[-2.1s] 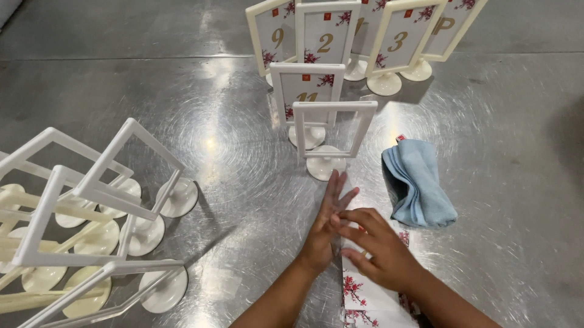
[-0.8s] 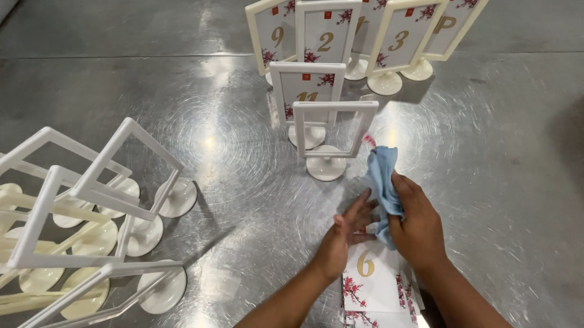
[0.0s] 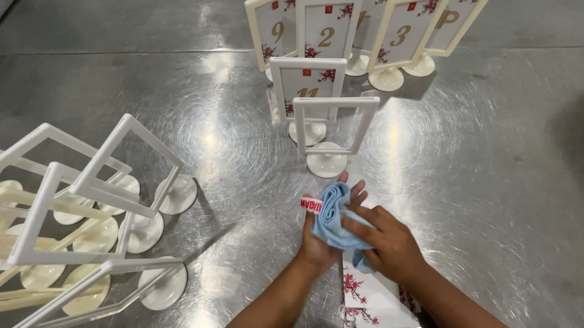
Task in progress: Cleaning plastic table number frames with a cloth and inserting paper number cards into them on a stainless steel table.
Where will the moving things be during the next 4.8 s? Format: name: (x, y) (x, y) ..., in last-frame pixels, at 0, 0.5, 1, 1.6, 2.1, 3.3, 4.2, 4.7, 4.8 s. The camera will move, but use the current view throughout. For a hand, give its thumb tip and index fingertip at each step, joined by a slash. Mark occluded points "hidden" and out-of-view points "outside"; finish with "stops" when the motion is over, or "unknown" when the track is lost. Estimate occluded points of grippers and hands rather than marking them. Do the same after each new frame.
light blue cloth: (338, 220) (328, 232) (330, 227) (352, 200) (351, 200) (366, 197) (324, 241) (329, 239) (351, 208)
left hand: (306, 195)/(348, 177) (296, 194)/(340, 168) (292, 186)/(329, 164) (289, 186)/(329, 165) (298, 188)/(338, 171) (327, 207)/(361, 198) (281, 187)/(331, 165) (291, 187)/(337, 167) (299, 190)/(344, 171)
right hand: (364, 239)/(344, 215) (357, 245)/(336, 228) (354, 239)/(335, 221) (379, 222)/(358, 197) (379, 221)/(357, 195) (382, 215)/(374, 190) (347, 248)/(327, 234) (351, 242)/(333, 229) (365, 221)/(355, 201)

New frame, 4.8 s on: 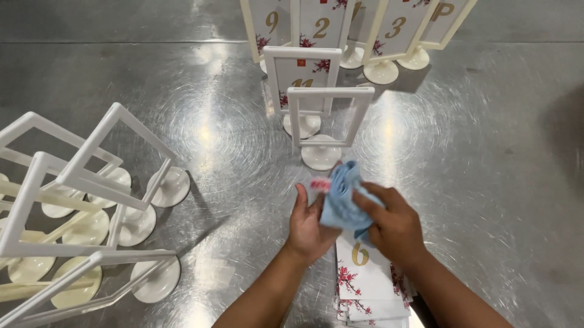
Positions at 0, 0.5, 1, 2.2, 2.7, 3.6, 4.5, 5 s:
light blue cloth: (347, 200) (368, 190) (332, 222) (408, 153) stops
empty white plastic frame stand: (327, 122) (327, 122) (327, 122) (327, 122) (329, 135) (298, 164) (308, 172) (312, 173)
clear plastic sheet: hidden hidden hidden (403, 174) (406, 180) (431, 142) (398, 166) (365, 157)
left hand: (295, 183)/(340, 164) (324, 197)/(361, 187) (286, 175)/(317, 153) (312, 166)/(283, 138) (304, 166)/(302, 153) (263, 171)/(273, 162) (271, 178)/(281, 167) (272, 177)/(281, 166)
right hand: (361, 214)/(351, 194) (383, 206)/(374, 181) (357, 228)/(332, 218) (412, 178)/(415, 169) (409, 179)/(406, 172) (432, 153)/(434, 148) (415, 172)/(403, 170) (392, 168)/(399, 158)

